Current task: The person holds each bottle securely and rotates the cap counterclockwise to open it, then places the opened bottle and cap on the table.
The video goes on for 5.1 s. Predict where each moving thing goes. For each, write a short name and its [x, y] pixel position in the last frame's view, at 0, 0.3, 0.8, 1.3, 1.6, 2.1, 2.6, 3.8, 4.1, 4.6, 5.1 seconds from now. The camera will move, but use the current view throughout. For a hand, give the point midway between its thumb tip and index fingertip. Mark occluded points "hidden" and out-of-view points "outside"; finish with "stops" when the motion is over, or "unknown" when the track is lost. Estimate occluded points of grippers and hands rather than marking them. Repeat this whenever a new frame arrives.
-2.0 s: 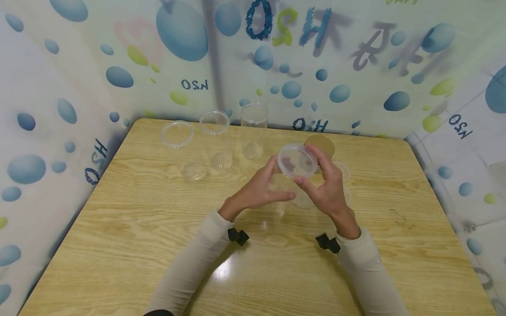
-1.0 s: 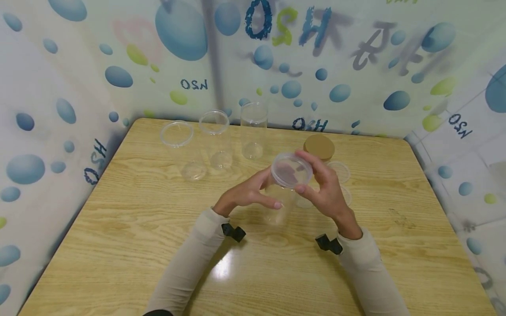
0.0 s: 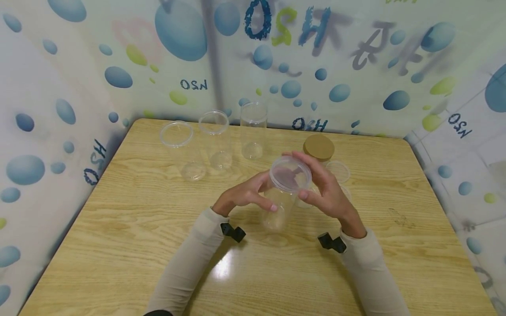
tall clear plastic container: [281, 200] [280, 181] [284, 175] stops
clear plastic lid: [291, 175] [290, 158] [297, 159] stops
left hand: [283, 189] [284, 170] stops
right hand: [292, 170] [296, 159] stops

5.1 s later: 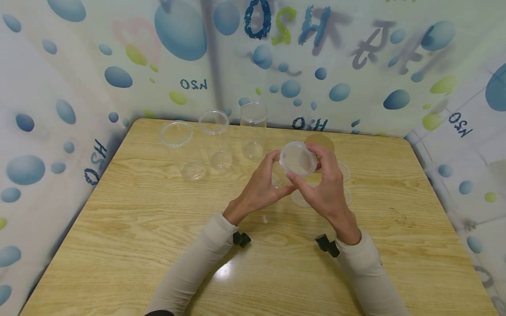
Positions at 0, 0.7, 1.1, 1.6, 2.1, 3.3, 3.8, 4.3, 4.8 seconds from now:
tall clear plastic container: [284, 174] [284, 174] [285, 175] [285, 176] [285, 176] [241, 167] [230, 163] [225, 162] [224, 161]
clear plastic lid: [298, 160] [298, 160] [301, 161] [302, 163] [308, 164] [326, 169] [330, 186] [325, 206] [325, 215]
left hand: [287, 169] [287, 169] [288, 170] [289, 172] [288, 173] [242, 160] [227, 160] [220, 158] [218, 155]
right hand: [294, 160] [295, 160] [295, 159] [295, 164] [302, 161] [319, 167] [325, 185] [322, 204] [323, 213]

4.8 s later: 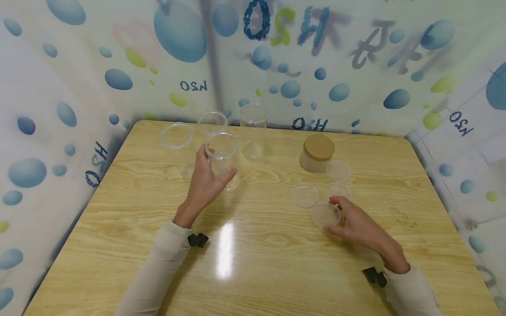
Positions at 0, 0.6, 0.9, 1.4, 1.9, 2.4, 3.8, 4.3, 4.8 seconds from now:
short clear jar: [315, 159] [315, 159] [315, 159] [315, 159] [315, 159] [316, 158] [289, 167] [285, 173] [288, 180]
brown jar lid: [319, 146] [319, 146] [319, 146] [319, 146] [319, 146] [319, 146] [293, 156] [289, 164] [292, 172]
left hand: [218, 156] [223, 151] [257, 153] [301, 150] [303, 151] [308, 153] [286, 161] [283, 168] [285, 175]
right hand: [324, 213] [323, 217] [322, 220] [322, 221] [321, 221] [320, 221] [321, 221] [316, 192] [292, 176]

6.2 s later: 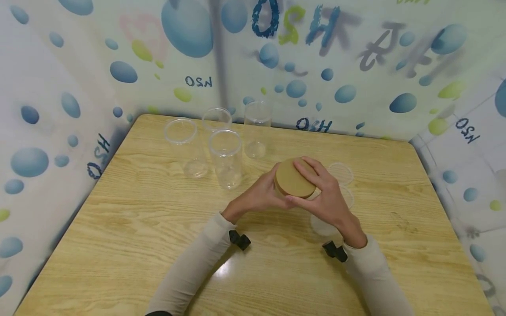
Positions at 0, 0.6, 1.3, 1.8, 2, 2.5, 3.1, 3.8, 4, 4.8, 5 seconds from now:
right hand: [286, 179] [290, 174] [289, 173] [289, 172] [290, 173] [291, 177] [294, 172] [290, 174] [290, 174] [293, 174] [297, 169]

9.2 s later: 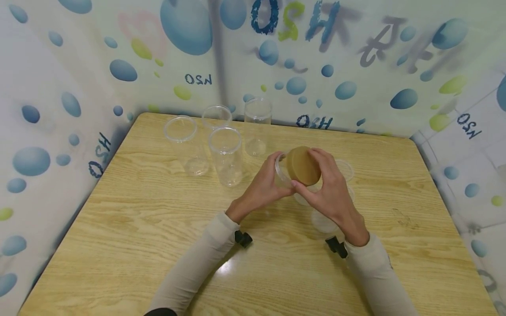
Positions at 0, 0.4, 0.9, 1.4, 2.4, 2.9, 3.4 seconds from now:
short clear jar: [289, 173] [287, 171] [285, 173] [280, 173] [273, 170] stops
brown jar lid: [304, 166] [305, 167] [308, 167] [315, 161] [313, 165] stops
left hand: [286, 170] [285, 169] [285, 173] [277, 173] [267, 170] [265, 169] [272, 167]
right hand: [296, 167] [298, 166] [300, 164] [311, 160] [313, 162] [310, 167] [310, 166]

